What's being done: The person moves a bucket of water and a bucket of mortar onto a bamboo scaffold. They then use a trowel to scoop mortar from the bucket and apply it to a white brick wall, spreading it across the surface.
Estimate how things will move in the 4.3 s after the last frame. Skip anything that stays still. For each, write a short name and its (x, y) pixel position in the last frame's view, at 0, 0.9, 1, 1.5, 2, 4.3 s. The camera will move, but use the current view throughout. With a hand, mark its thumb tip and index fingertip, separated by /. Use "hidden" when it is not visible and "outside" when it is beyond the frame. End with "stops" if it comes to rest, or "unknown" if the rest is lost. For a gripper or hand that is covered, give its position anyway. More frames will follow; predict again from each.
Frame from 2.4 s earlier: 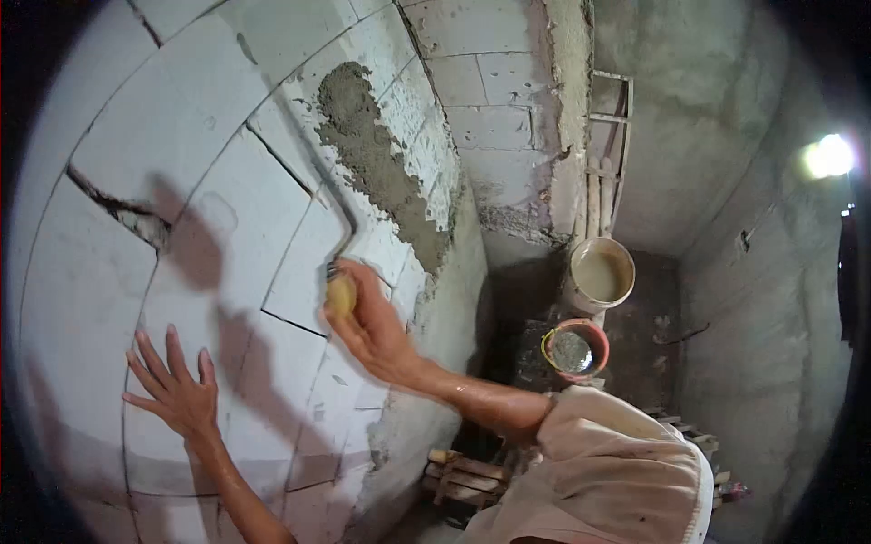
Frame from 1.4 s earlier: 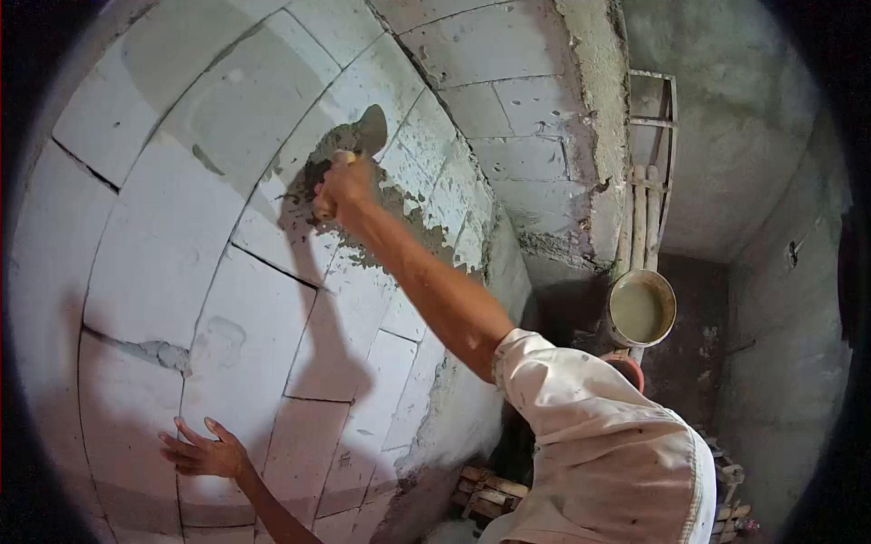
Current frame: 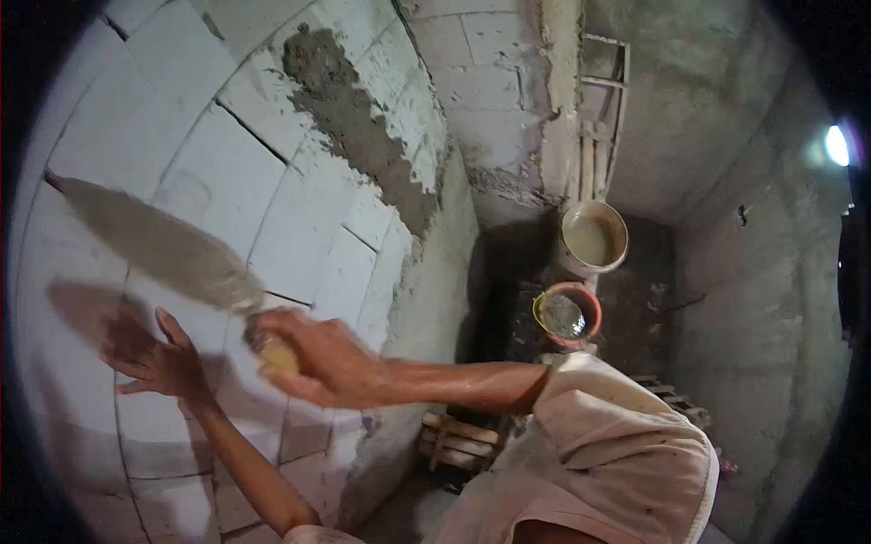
steel trowel with wooden handle: (204, 276) (306, 99) (281, 93) (328, 134) (269, 177) (565, 315)
left hand: (157, 308)/(119, 310) (156, 302)/(126, 292) (155, 302)/(124, 293) (155, 302)/(124, 294) (158, 299)/(126, 290) (279, 340)/(263, 317)
right hand: (269, 377)/(258, 319) (308, 112)/(301, 127) (277, 105)/(271, 123) (337, 157)/(333, 175) (295, 200)/(296, 218) (570, 332)/(574, 334)

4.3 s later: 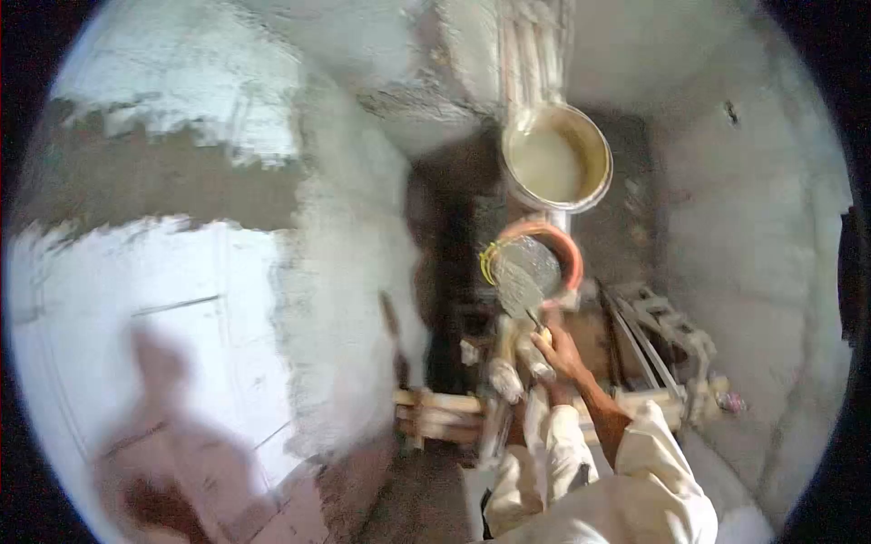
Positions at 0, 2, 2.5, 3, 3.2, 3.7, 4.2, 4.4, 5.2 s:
steel trowel with wooden handle: (524, 302) hidden hidden hidden (541, 316) hidden hidden hidden hidden

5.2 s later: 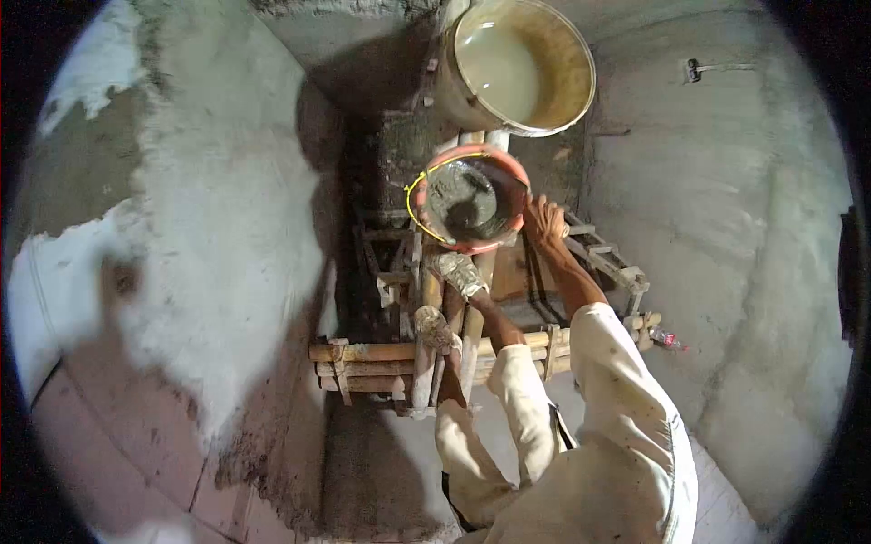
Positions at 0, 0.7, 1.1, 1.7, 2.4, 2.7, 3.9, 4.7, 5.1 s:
steel trowel with wooden handle: hidden hidden (511, 291) hidden hidden (564, 451) (582, 377) (535, 364) (504, 359)

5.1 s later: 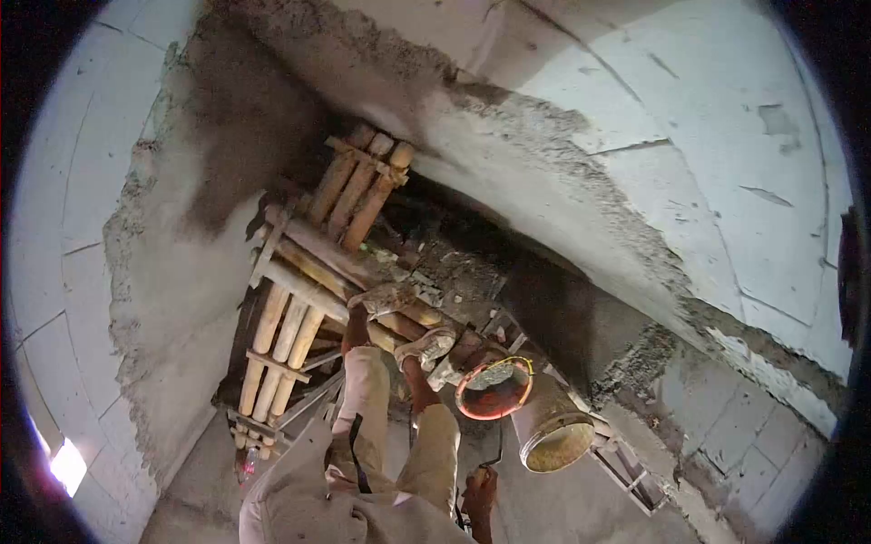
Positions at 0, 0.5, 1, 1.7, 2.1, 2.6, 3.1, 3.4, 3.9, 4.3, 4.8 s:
steel trowel with wooden handle: (499, 442) (520, 442) (504, 444) (483, 397) (514, 399) (478, 447) (470, 459) (502, 447) (500, 466) (491, 509) (605, 511)
orange mortar bucket with yellow handle: (494, 386) (494, 386) (494, 386) (494, 386) (494, 386) (494, 386) (518, 397) (545, 425) (593, 503) (560, 539) (533, 489)
left hand: (352, 345)/(341, 321) (351, 252)/(353, 223) (352, 400)/(351, 370) (377, 375)/(364, 340) (475, 346)/(469, 326) (480, 371)/(471, 365) (509, 386)/(510, 369) (528, 406)/(531, 389) (565, 484)/(562, 478) (544, 520)/(535, 503) (485, 462)/(480, 439)
right hand: (471, 473)/(484, 463) (490, 461)/(504, 453) (492, 459)/(503, 455) (472, 405)/(477, 404) (494, 411)/(502, 410) (462, 452)/(461, 454) (452, 470)/(454, 468) (478, 474)/(483, 468) (481, 505)/(483, 480) (479, 538)/(475, 514) outside/(553, 527)

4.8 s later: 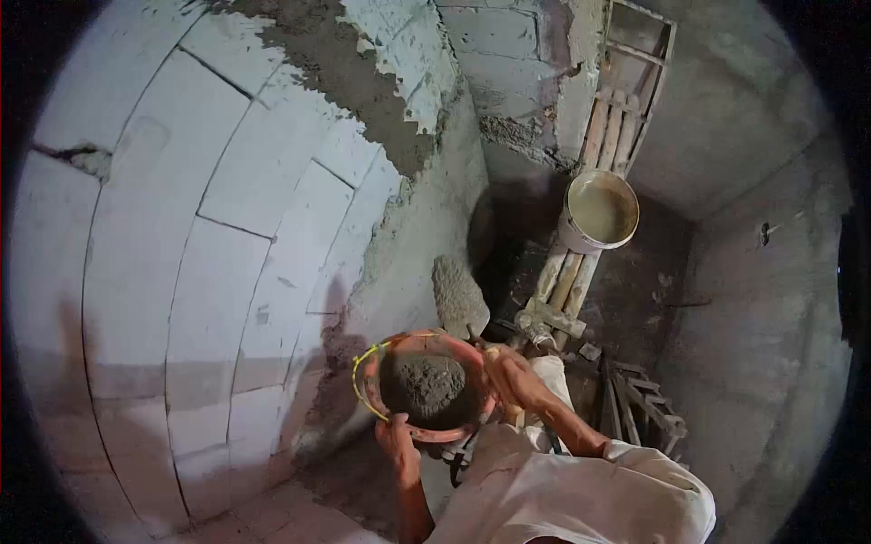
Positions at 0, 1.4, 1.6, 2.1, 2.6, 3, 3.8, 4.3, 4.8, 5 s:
steel trowel with wooden handle: (465, 316) (461, 318) (454, 349) (473, 351) (521, 200) (367, 176) (460, 345) (473, 333) (508, 176) (339, 108)
orange mortar bucket with yellow handle: (427, 386) (415, 325) (424, 322) (445, 324) (437, 331) (443, 370) (441, 318) (449, 318) (432, 347) (425, 350)
left hand: (401, 414)/(396, 413) (400, 363)/(396, 362) (402, 354)/(397, 360) (416, 353)/(413, 352) (420, 375)/(417, 377) (423, 400)/(420, 403) (413, 351)/(408, 358) (414, 349)/(408, 348) (410, 395)/(403, 396) (406, 403)/(402, 398)
right hand: (495, 347)/(484, 354) (485, 337)/(490, 331) (475, 354)/(473, 349) (494, 360)/(498, 363) (502, 220)/(511, 219) (360, 202)/(370, 190) (483, 358)/(477, 350) (496, 344)/(495, 360) (461, 187)/(475, 186) (326, 139)/(340, 134)

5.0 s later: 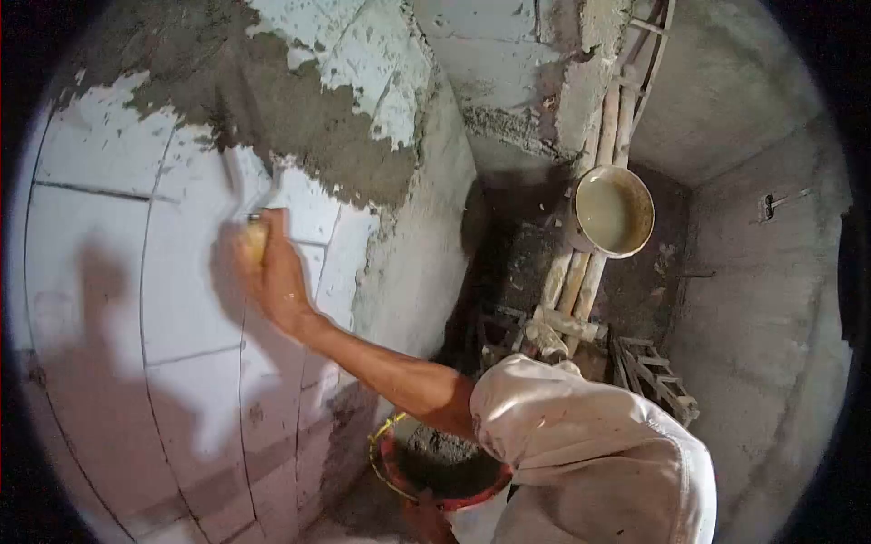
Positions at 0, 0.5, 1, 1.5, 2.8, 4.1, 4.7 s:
steel trowel with wooden handle: (268, 184) (471, 454) (465, 473) (484, 469) (477, 431) (557, 235) (388, 462)
orange mortar bucket with yellow handle: (442, 460) (445, 468) (441, 499) (455, 465) (434, 462) (423, 445) (428, 477)
left hand: (428, 497)/(423, 493) (418, 496)/(411, 489) (405, 516)/(399, 503) (418, 486)/(413, 480) (406, 490)/(404, 490) (400, 484)/(394, 481) (397, 507)/(395, 503)
right hand: (259, 242)/(279, 224) (504, 464)/(506, 447) (495, 486)/(503, 481) (513, 475)/(511, 481) (512, 452)/(513, 433) (504, 256)/(522, 250) (452, 491)/(440, 463)

